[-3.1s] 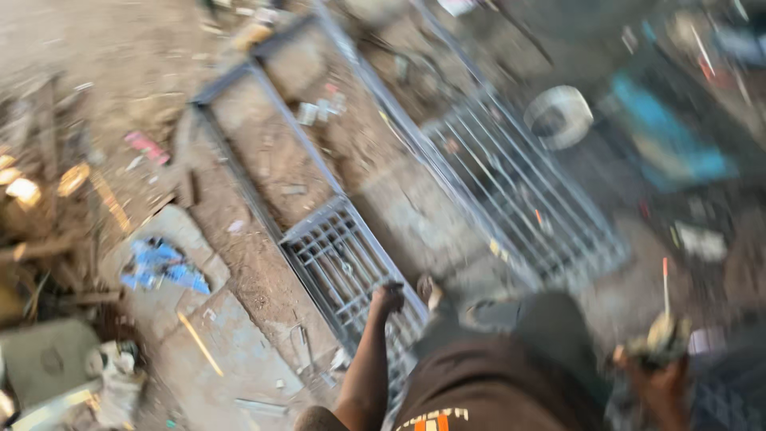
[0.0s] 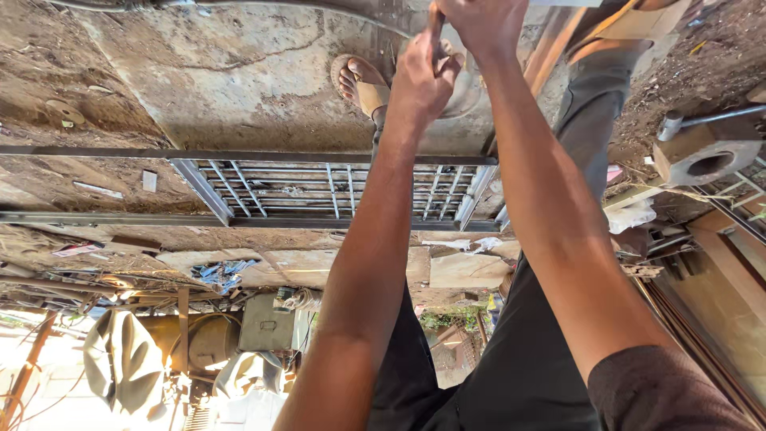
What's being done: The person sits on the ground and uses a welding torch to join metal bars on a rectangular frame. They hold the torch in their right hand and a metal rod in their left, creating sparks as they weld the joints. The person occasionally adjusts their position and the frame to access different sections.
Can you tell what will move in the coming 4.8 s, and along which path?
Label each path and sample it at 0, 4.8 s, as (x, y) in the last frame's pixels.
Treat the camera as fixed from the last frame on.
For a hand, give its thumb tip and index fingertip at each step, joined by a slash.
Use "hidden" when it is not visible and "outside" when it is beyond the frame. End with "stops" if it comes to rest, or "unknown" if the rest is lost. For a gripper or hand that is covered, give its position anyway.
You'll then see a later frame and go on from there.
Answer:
welding electrode holder with rod: (440, 57) (449, 80)
left hand: (452, 63)/(434, 8) (458, 86)/(450, 78)

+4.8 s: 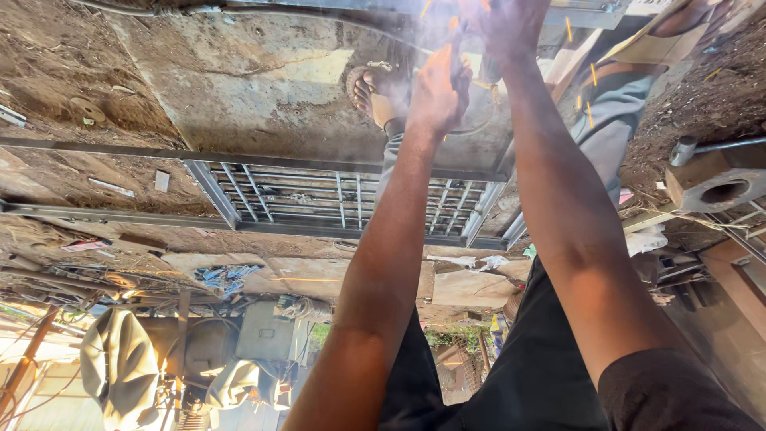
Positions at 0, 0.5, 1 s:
left hand: (465, 68)/(457, 60) (471, 69)/(463, 54) (472, 60)/(462, 21)

